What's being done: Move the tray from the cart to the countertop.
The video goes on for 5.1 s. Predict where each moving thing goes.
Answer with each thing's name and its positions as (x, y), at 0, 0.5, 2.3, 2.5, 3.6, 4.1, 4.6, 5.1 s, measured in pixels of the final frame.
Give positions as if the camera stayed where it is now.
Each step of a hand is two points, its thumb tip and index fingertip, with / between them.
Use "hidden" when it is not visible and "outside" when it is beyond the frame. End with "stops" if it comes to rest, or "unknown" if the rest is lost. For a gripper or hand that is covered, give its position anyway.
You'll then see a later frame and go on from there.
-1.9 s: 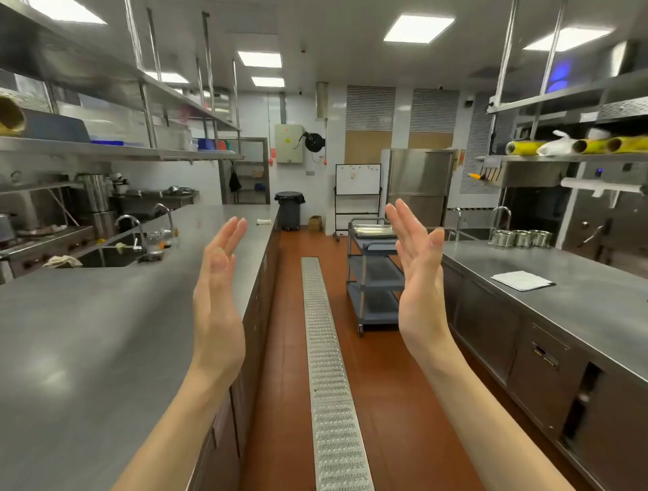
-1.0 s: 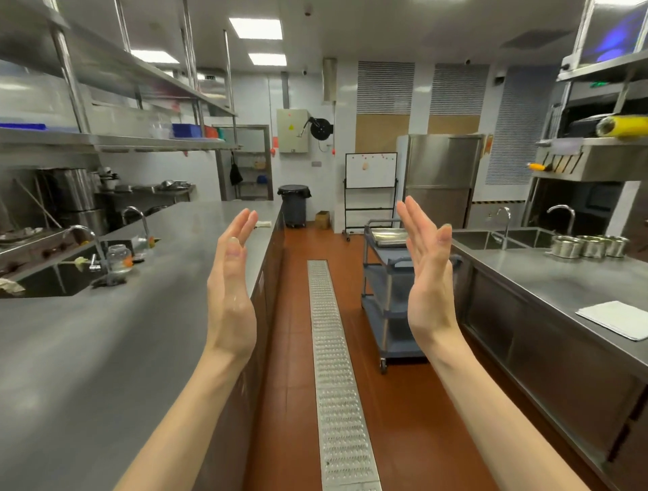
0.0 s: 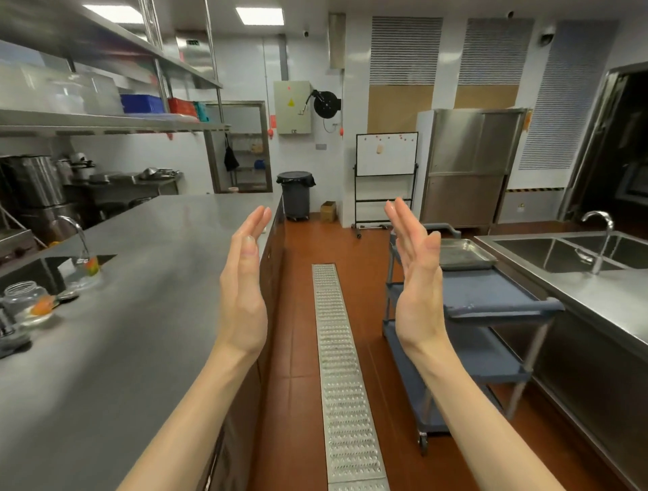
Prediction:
stainless steel tray: (456, 254) (456, 254) (456, 254) (456, 254) (439, 259) (440, 264) (439, 260) (450, 247)
left hand: (246, 239)/(261, 210) (277, 190)/(282, 178) (373, 170)/(382, 168) (387, 178)/(395, 177) (418, 233)/(422, 233) (412, 244)/(414, 242) (416, 239)/(414, 240) (427, 220)/(423, 223)
right hand: (430, 232)/(400, 201) (362, 187)/(351, 176) (392, 170)/(401, 169) (403, 179)/(413, 178) (433, 252)/(442, 255) (431, 264)/(432, 263) (434, 255)/(431, 256) (434, 242)/(427, 244)

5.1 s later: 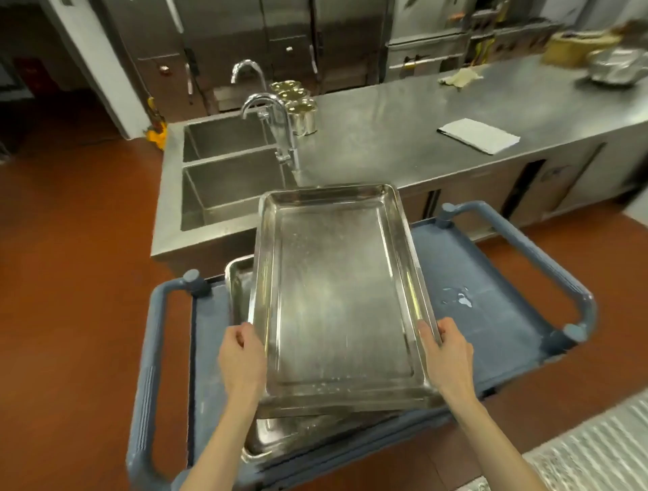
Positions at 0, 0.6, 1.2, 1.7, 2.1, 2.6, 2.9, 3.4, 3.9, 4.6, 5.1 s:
stainless steel tray: (338, 294) (495, 327) outside hidden hidden hidden hidden hidden hidden hidden hidden
left hand: (245, 326)/(257, 340) (363, 302)/(381, 318) outside outside unknown
right hand: (424, 322)/(433, 344) (642, 438)/(599, 444) unknown

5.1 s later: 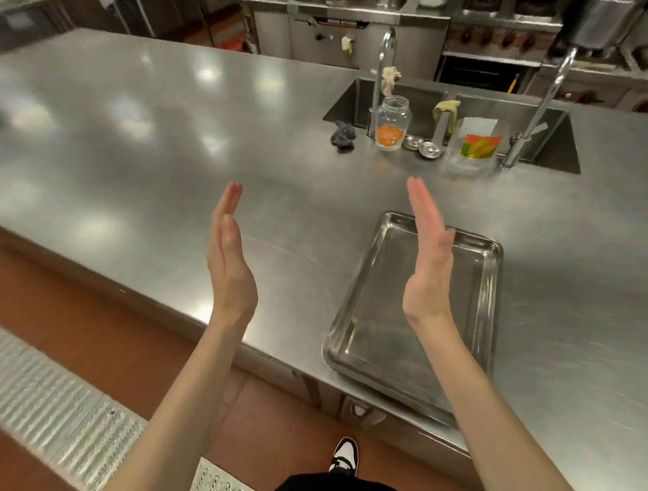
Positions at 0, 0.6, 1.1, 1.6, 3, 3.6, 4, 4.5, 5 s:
left hand: (228, 215)/(233, 186) outside unknown
right hand: (447, 222)/(415, 185) (128, 189)/(95, 150) unknown

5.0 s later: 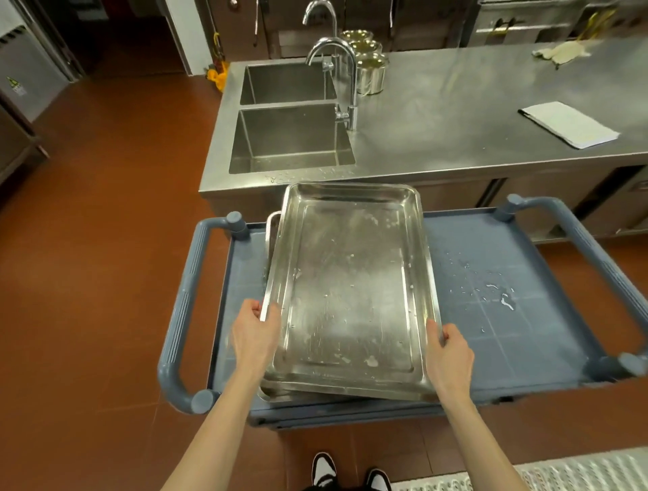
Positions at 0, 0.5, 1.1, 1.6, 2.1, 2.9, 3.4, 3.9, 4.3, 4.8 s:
stainless steel tray with white residue: (348, 286) (450, 281) outside outside hidden hidden hidden hidden hidden hidden
left hand: (275, 303)/(270, 311) (355, 279)/(355, 282) (575, 391)/(566, 397) outside outside unknown
right hand: (432, 323)/(441, 348) (548, 357)/(546, 393) outside unknown

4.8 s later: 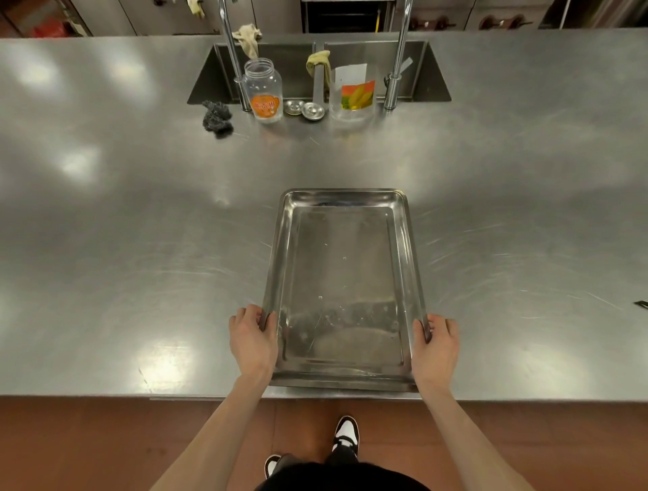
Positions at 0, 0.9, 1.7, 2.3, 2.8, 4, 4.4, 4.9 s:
left hand: (273, 315)/(267, 323) (276, 318)/(270, 321) (284, 213)/(297, 193) (464, 215)/(498, 179) outside unknown
right hand: (419, 325)/(423, 323) (418, 322)/(423, 317) (545, 272)/(508, 230) outside unknown

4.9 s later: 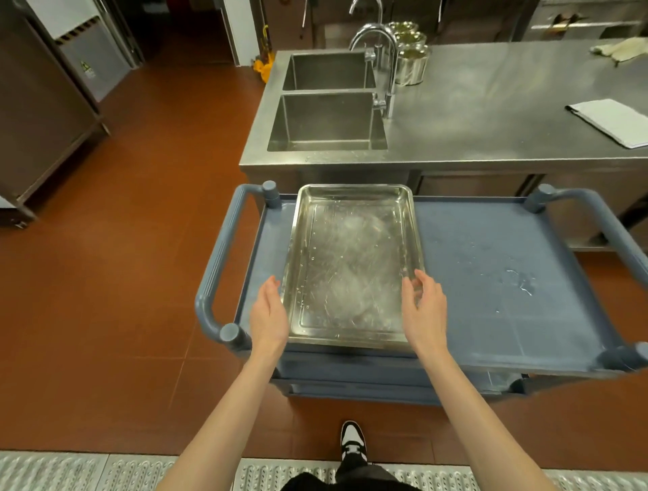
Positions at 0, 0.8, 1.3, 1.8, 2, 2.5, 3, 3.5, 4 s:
scratched stainless steel tray: (353, 263) (357, 263) (359, 263) (351, 254) (329, 256) (209, 311) (33, 418) outside hidden
left hand: (270, 282)/(274, 275) (287, 297)/(282, 291) (288, 284)/(285, 290) (265, 287)/(270, 293) (235, 301)/(242, 303) (96, 408)/(106, 410) outside outside unknown
right hand: (407, 280)/(415, 272) (419, 299)/(431, 299) (426, 287)/(432, 299) (429, 277)/(444, 293) (414, 277)/(430, 292) (313, 301)/(328, 322) (167, 349)/(200, 360) outside/(65, 460) outside

